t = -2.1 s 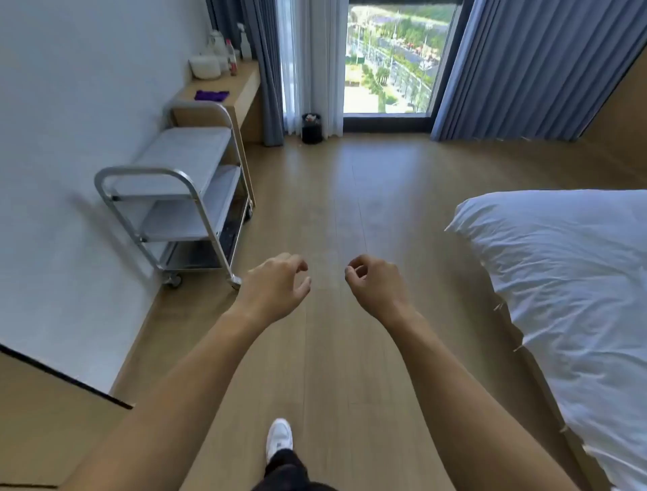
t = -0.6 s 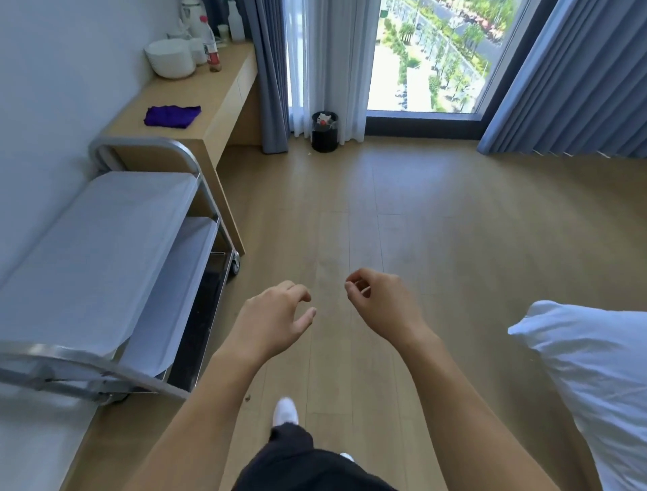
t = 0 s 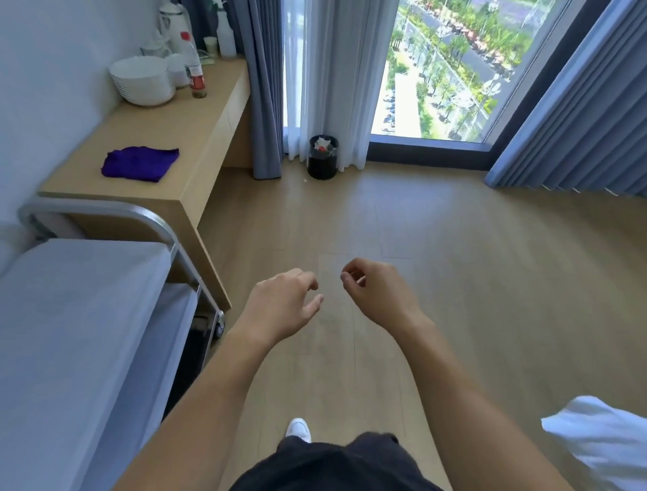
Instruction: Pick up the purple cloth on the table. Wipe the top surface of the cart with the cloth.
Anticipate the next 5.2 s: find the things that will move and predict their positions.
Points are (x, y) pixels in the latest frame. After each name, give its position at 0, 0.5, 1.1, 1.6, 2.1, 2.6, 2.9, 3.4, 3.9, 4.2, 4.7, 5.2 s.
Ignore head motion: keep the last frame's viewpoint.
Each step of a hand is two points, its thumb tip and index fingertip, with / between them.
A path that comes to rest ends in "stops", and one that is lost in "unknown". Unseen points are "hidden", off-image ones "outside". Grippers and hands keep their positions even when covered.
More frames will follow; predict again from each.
purple cloth: (139, 163) (139, 163) (139, 163) (139, 163) (142, 161) (105, 173) (99, 221) (88, 352) outside outside outside (33, 484)
left hand: (324, 293)/(318, 284) (282, 189)/(277, 190) (189, 128)/(182, 131) (130, 139)/(129, 147) (136, 156)/(129, 165) (123, 173)/(126, 181) (126, 221)/(129, 230) (120, 355)/(126, 362) outside outside outside outside
right hand: (345, 274)/(344, 277) (297, 172)/(297, 177) (199, 114)/(201, 119) (134, 128)/(136, 133) (147, 176)/(122, 160) (123, 175)/(105, 167) (117, 222)/(94, 219) (111, 349)/(75, 354) outside outside outside outside

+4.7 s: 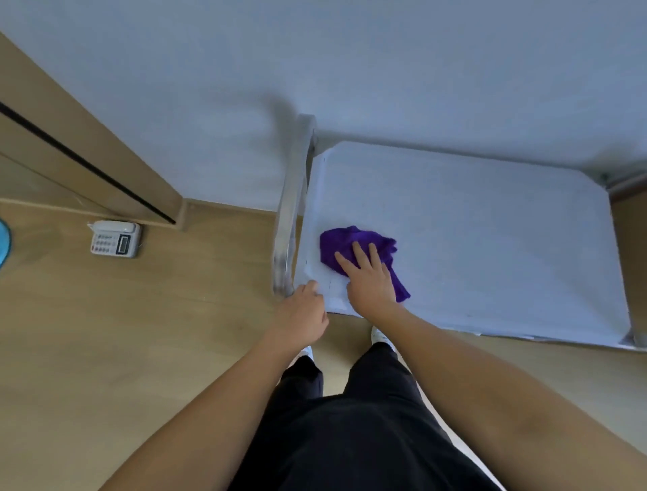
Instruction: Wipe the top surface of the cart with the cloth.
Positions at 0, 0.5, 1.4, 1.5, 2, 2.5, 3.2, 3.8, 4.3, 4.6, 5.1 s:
purple cloth: (359, 255) (372, 280) (377, 274) (386, 274) (403, 262) (391, 239) (369, 190) (354, 166) (378, 232) (376, 252) (350, 214)
left hand: (321, 306)/(314, 308) (311, 323)/(318, 293) (303, 327)/(312, 302) (308, 323)/(315, 299) (334, 294)/(340, 268) (334, 263)/(331, 240) (331, 254)/(328, 231) (332, 255)/(328, 233) (331, 259)/(328, 236) (329, 276)/(324, 245) (322, 285)/(318, 251)
right hand: (353, 279)/(339, 249) (355, 304)/(355, 273) (360, 289)/(367, 269) (365, 285)/(371, 269) (393, 271)/(398, 246) (377, 246)/(384, 220) (349, 193)/(357, 173) (337, 169)/(340, 150) (359, 239)/(362, 216) (356, 260)/(358, 236) (330, 223)/(329, 201)

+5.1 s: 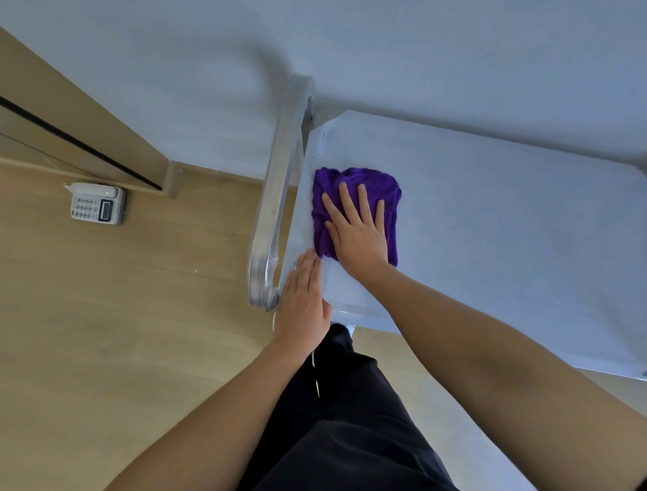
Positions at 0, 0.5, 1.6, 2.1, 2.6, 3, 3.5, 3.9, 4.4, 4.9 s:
purple cloth: (356, 213) (358, 164) (379, 217) (387, 273) (461, 294) (580, 314) (628, 324) (607, 322) (591, 324) (593, 325)
left hand: (317, 297)/(315, 256) (329, 289)/(321, 255) (336, 279)/(333, 251) (340, 291)/(346, 282) (403, 306)/(410, 289) (501, 337)/(508, 316) (514, 341)/(523, 323) (509, 341)/(520, 324) (513, 347)/(524, 324) (515, 352)/(521, 321)
right hand: (331, 223)/(332, 194) (333, 171)/(336, 145) (360, 233)/(362, 207) (366, 291)/(372, 261) (445, 314)/(455, 278) (564, 331)/(577, 298) (592, 326)/(613, 300) (592, 329)/(604, 304) (567, 332)/(578, 304) (570, 338)/(582, 309)

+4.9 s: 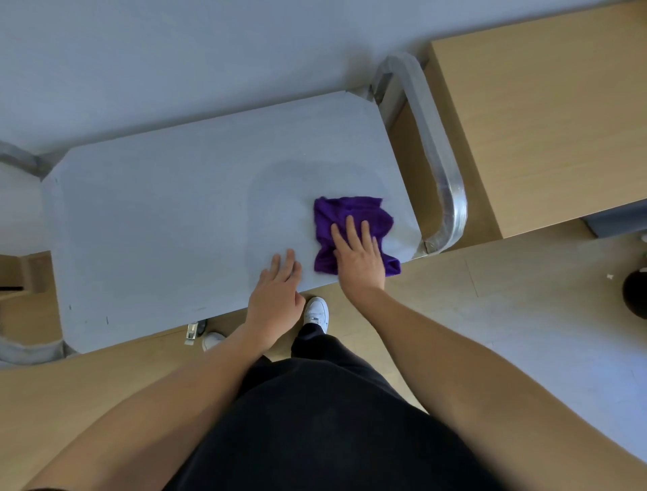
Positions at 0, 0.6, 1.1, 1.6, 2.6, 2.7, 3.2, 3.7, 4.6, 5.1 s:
purple cloth: (353, 234) (368, 229) (301, 247) (256, 260) (229, 261) (207, 270) (265, 257) (371, 208) (348, 161) (346, 119)
left hand: (295, 288)/(296, 259) (238, 281)/(233, 258) (229, 285)/(226, 252) (209, 290)/(210, 254) (157, 304)/(156, 270) (155, 304)/(154, 269) (182, 296)/(193, 270) (271, 260)/(279, 238) (288, 239)/(290, 214) (287, 239)/(289, 215)
right hand: (342, 253)/(339, 225) (346, 243)/(351, 214) (289, 263)/(291, 234) (241, 278)/(239, 250) (217, 275)/(216, 253) (195, 289)/(191, 265) (256, 262)/(257, 239) (363, 214)/(370, 193) (336, 167)/(335, 148) (334, 123)/(337, 105)

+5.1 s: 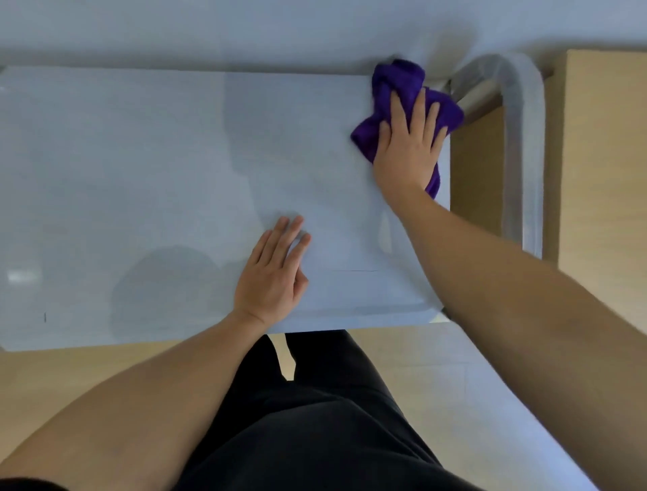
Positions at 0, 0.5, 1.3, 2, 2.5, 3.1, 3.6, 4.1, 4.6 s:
purple cloth: (406, 123) (407, 145) (382, 157) (370, 136) (364, 174) (367, 200) (226, 201) (244, 194) (277, 164)
left hand: (291, 265)/(301, 233) (292, 265)/(301, 233) (292, 266)/(302, 234) (290, 265)/(300, 233) (293, 267)/(303, 237) (200, 265)/(214, 238) (169, 271)/(180, 240) stops
right hand: (390, 125)/(400, 99) (391, 148)/(401, 123) (361, 160)/(372, 125) (349, 140)/(356, 102) (353, 185)/(355, 147) (354, 204)/(360, 171) (209, 217)/(199, 180) (230, 204)/(224, 172) (259, 165)/(263, 132)

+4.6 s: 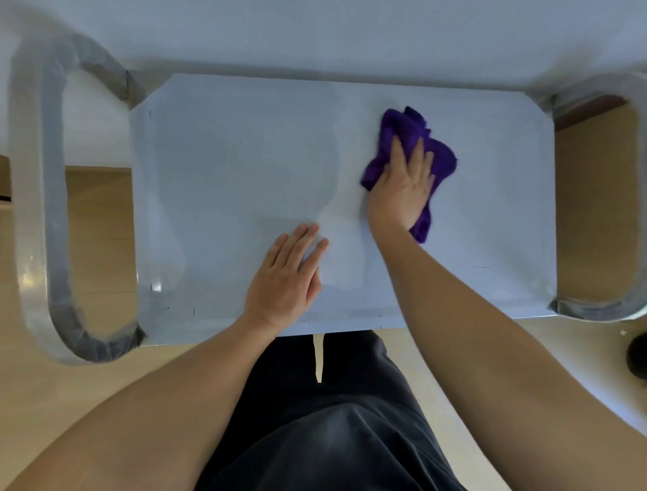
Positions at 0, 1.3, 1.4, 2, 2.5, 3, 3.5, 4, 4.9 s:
purple cloth: (408, 168) (422, 140) (371, 147) (362, 167) (365, 236) (316, 237) (321, 230) (309, 194) (246, 145)
left hand: (310, 264)/(317, 238) (311, 262)/(320, 236) (310, 262)/(319, 236) (318, 262)/(325, 236) (315, 264)/(322, 246) (257, 234)/(262, 224) (274, 250)/(272, 220) (229, 252)/(227, 219) (224, 252)/(224, 219)
right hand: (392, 169)/(396, 139) (406, 143)/(411, 111) (356, 160)/(349, 130) (353, 186)/(340, 152) (356, 254)/(347, 217) (342, 247)/(337, 217) (291, 252)/(291, 217) (270, 207)/(289, 168) (216, 153)/(230, 117)

